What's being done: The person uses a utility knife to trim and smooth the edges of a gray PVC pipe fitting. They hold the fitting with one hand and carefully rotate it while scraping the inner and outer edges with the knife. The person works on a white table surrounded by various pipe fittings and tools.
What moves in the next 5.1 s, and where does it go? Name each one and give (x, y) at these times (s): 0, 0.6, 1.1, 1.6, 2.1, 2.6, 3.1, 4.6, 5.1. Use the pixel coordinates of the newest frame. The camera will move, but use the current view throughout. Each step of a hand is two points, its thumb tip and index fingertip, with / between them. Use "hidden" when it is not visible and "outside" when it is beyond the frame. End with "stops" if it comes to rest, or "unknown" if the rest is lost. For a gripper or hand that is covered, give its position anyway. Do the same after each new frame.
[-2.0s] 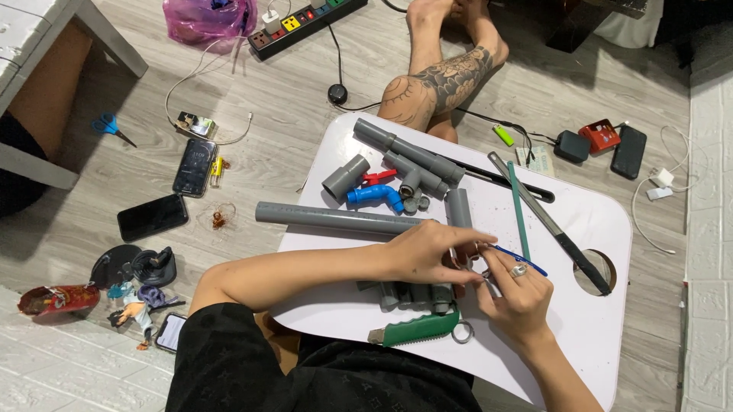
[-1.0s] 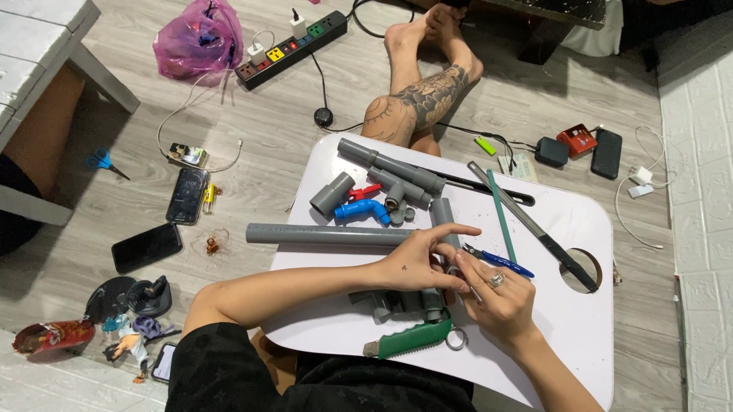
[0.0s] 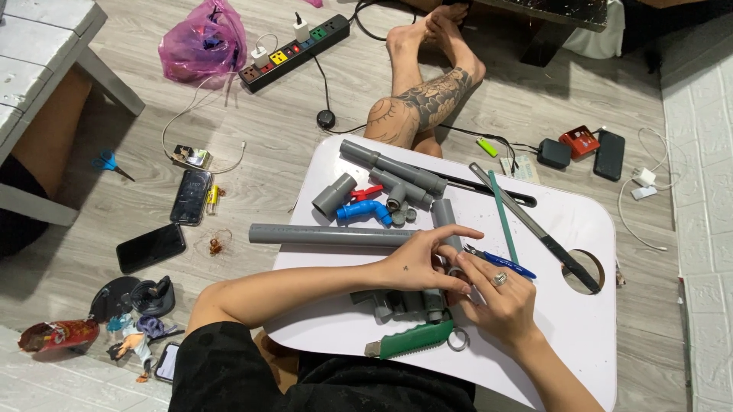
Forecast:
left hand: (462, 293)/(484, 236) (461, 289)/(481, 236) (458, 289)/(479, 236) (459, 281)/(476, 229) (459, 291)/(480, 239) (456, 295)/(482, 242) (457, 298)/(480, 241) (458, 290)/(478, 254) (457, 287)/(479, 250)
right hand: (462, 283)/(459, 257) (459, 281)/(465, 255) (459, 276)/(462, 259) (462, 273)/(470, 261) (455, 276)/(461, 257) (457, 284)/(456, 255) (456, 283)/(450, 265) (462, 281)/(468, 263) (468, 280)/(476, 256)

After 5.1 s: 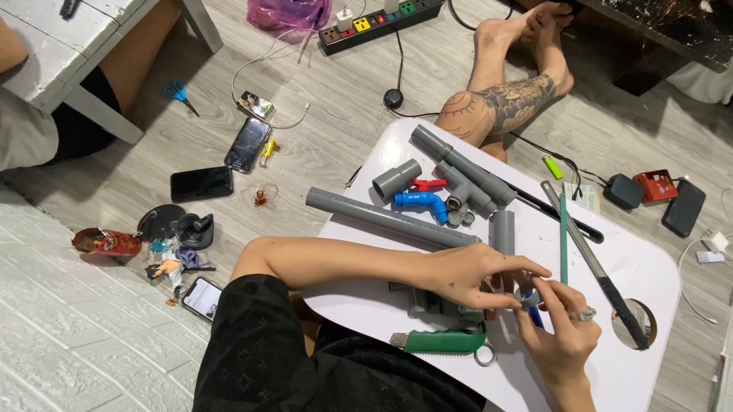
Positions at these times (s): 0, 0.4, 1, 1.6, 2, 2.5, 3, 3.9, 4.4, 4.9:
small gray PVC ring: (528, 296) (522, 294) (517, 292) (516, 293) (525, 289) (516, 292) (517, 295) (513, 298) (519, 300) (511, 300)
left hand: (511, 306)/(546, 275) (514, 307)/(540, 275) (507, 300)/(532, 281) (508, 303)/(530, 275) (514, 282)/(517, 264) (507, 294)/(500, 283) (507, 303)/(497, 292) (500, 306)/(488, 298) (503, 309)/(495, 305) (495, 297)/(500, 296)
right hand: (518, 301)/(536, 279) (518, 304)/(532, 276) (513, 306)/(521, 287) (517, 307)/(525, 282) (520, 301)/(534, 271) (511, 308)/(523, 272) (517, 307)/(523, 281) (511, 304)/(521, 284) (514, 304)/(526, 287) (514, 306)/(526, 274)

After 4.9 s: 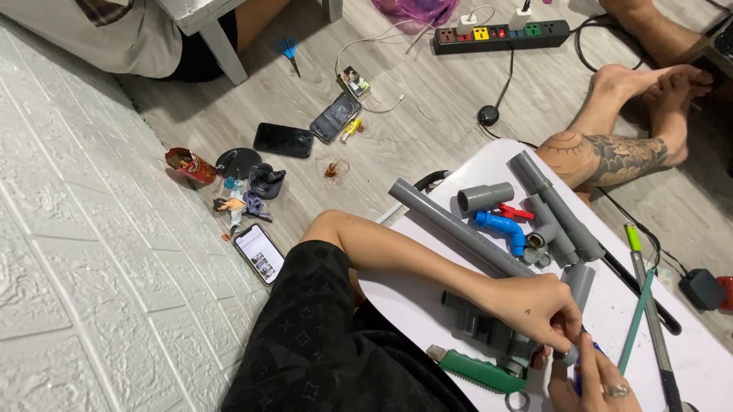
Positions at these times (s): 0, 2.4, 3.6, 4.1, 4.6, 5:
small gray PVC ring: (568, 355) (597, 383) (582, 381) (583, 380) (587, 375) (582, 370)
left hand: (561, 346)/(565, 348) (572, 376)/(578, 376) (585, 376)/(588, 370) (585, 373)/(587, 368) (581, 368)/(582, 361) (577, 364)/(577, 359)
right hand: (561, 363)/(589, 335) (574, 385)/(608, 370) (565, 372)/(579, 359) (569, 367)/(584, 357) stops

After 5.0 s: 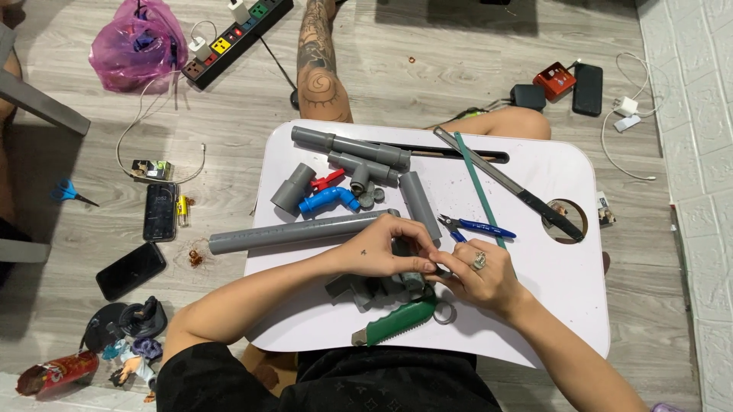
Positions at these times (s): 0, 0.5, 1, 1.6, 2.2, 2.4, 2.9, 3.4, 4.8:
small gray PVC ring: (441, 268) (440, 268) (441, 258) (438, 238) (439, 240) (444, 236) (444, 235) (438, 232) (424, 210)
left hand: (433, 267)/(432, 263) (431, 266)/(432, 256) (428, 261)/(429, 253) (426, 245)/(423, 237) (430, 243)/(429, 230) (430, 239)/(433, 226) (433, 242)/(438, 225) (432, 236)/(435, 226) (418, 214)/(417, 206)
right hand: (429, 271)/(433, 253) (429, 267)/(433, 249) (429, 264)/(435, 244) (431, 239)/(431, 221) (435, 242)/(439, 222) (437, 236)/(449, 217) (431, 242)/(452, 220) (439, 237)/(444, 220) (439, 231)/(447, 209)

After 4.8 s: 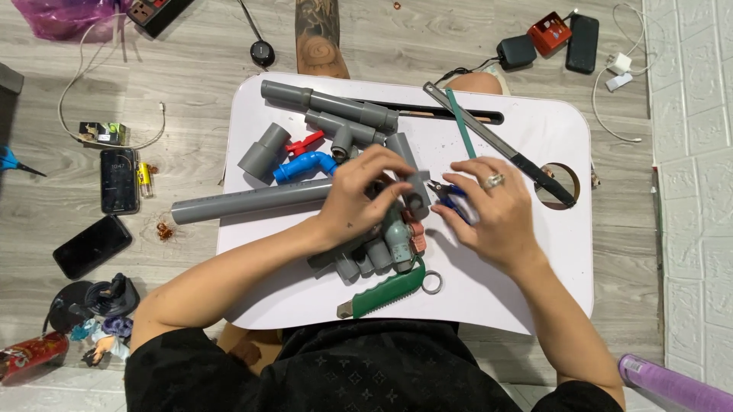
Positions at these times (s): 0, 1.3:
small gray PVC ring: (419, 177) (404, 164)
blue-handled flush cutters: (450, 197) (467, 198)
left hand: (412, 181)/(412, 172) (399, 176)/(399, 160)
right hand: (434, 200)/(444, 175) (476, 208)/(467, 186)

